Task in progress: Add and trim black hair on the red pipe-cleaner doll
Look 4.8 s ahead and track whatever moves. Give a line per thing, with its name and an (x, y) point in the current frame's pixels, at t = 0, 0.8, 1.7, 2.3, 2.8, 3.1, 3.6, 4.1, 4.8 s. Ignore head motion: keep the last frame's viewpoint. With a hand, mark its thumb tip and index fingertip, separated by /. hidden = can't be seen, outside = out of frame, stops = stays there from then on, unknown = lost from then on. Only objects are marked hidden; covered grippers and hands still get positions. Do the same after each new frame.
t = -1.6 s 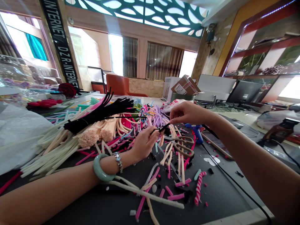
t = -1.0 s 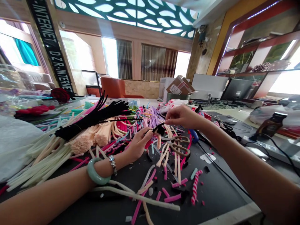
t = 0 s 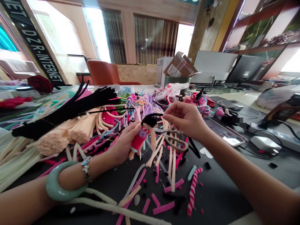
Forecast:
long black pipe cleaner: (195, 152) (194, 156) (185, 161) (185, 162) (184, 165) (182, 169) (180, 172) (175, 177) (169, 180)
left hand: (143, 123)/(147, 129) (140, 124)/(142, 131) (138, 124)/(139, 130) (138, 125)/(141, 131) (136, 125)/(142, 131) (135, 125)/(141, 134) (137, 124)/(142, 129) (137, 124)/(142, 125) (139, 125)/(140, 127)
right hand: (161, 118)/(168, 117) (159, 121)/(168, 123) (156, 125)/(162, 129) (154, 127)/(159, 131) (154, 128)/(154, 129) (153, 129)/(151, 128) (153, 130)/(148, 127) (150, 134)/(145, 125) (148, 136)/(145, 135)

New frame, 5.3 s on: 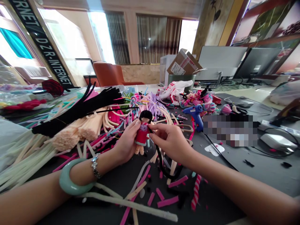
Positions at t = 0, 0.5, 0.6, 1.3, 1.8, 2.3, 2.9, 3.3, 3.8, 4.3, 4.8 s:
red pipe-cleaner doll: (142, 132) (141, 133) (141, 133) (143, 132) (142, 131) (139, 129) stops
long black pipe cleaner: (165, 174) (159, 173) (159, 173) (155, 171) (156, 169) (148, 166) (148, 166) (148, 166) (149, 166) (148, 166) (147, 168)
scissors with beige handles: hidden hidden hidden hidden (176, 135) (177, 132) (181, 126) (178, 130) (179, 129) (177, 130) (176, 130)
right hand: (151, 135)/(146, 128) (151, 138)/(144, 125) (151, 138)/(144, 126) (152, 129)/(149, 133) (180, 141)/(187, 134) (183, 137)/(185, 133) (180, 134)/(183, 130) (177, 134)/(183, 134) (176, 132)/(182, 135) (175, 133)/(180, 137) (175, 133)/(180, 138)

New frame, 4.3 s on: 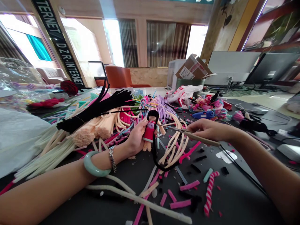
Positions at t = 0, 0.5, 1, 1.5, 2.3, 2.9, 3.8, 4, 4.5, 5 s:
scissors with beige handles: (189, 134) (188, 134) (187, 134) (184, 133) (181, 134) (179, 136) (180, 136) (180, 136) (185, 136) (199, 130)
right hand: (187, 136)/(191, 141) (187, 137)/(191, 142) (186, 137)/(192, 143) (184, 138)/(186, 143) (181, 139)/(188, 144) (180, 142)/(187, 145) (179, 145)/(182, 147) (179, 145)/(182, 147) (182, 148)/(181, 141) (196, 141)/(194, 137)

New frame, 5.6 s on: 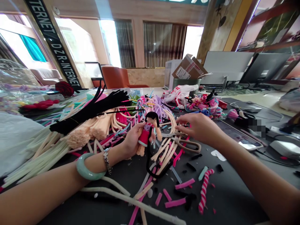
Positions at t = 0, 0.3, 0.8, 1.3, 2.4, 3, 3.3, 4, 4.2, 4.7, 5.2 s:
red pipe-cleaner doll: (146, 133) (149, 136) (151, 137) (154, 137) (155, 140) (158, 138) (159, 138) (157, 137) (156, 138) (153, 137) (154, 137)
long black pipe cleaner: (151, 174) (153, 179) (155, 182) (167, 191) (171, 196) (167, 193) (167, 194) (168, 194) (168, 194) (168, 195) (172, 197)
left hand: (146, 123)/(152, 134) (151, 125)/(154, 144) (153, 127)/(158, 136) (154, 128)/(157, 125) (152, 133)/(152, 130) (159, 130)/(158, 127) (157, 130)/(151, 124) (158, 129)/(153, 127) (160, 130)/(154, 127) (161, 136)/(150, 129) (162, 138)/(152, 130)
right hand: (175, 128)/(175, 127) (165, 127)/(165, 127) (161, 129)/(164, 131) (161, 127)/(165, 135) (159, 128)/(162, 139) (163, 127)/(165, 135) (163, 127)/(167, 136) (162, 127)/(166, 136) (162, 128)/(167, 137) (158, 132)/(165, 143) (158, 134)/(159, 142)

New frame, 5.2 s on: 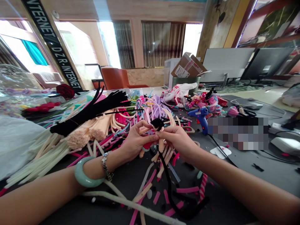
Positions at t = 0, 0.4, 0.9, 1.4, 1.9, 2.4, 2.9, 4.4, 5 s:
right hand: (156, 133)/(157, 141) (156, 133)/(156, 140) (161, 131)/(163, 137) (170, 123)/(167, 122) (169, 128)/(163, 124) (169, 128)/(163, 127) (169, 129)/(165, 129) (171, 130)/(167, 130) (169, 126)/(170, 129)

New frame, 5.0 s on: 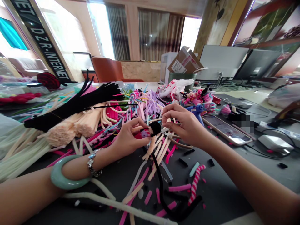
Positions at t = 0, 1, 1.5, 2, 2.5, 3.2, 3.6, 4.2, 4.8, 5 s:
right hand: (164, 123)/(165, 126) (164, 128)/(162, 129) (164, 126)/(162, 128) (164, 127)/(163, 127) (162, 129)/(161, 128) (169, 113)/(171, 118) (176, 109)/(175, 113) (175, 107)/(177, 114) (179, 106)/(181, 108) (177, 106)/(179, 109)

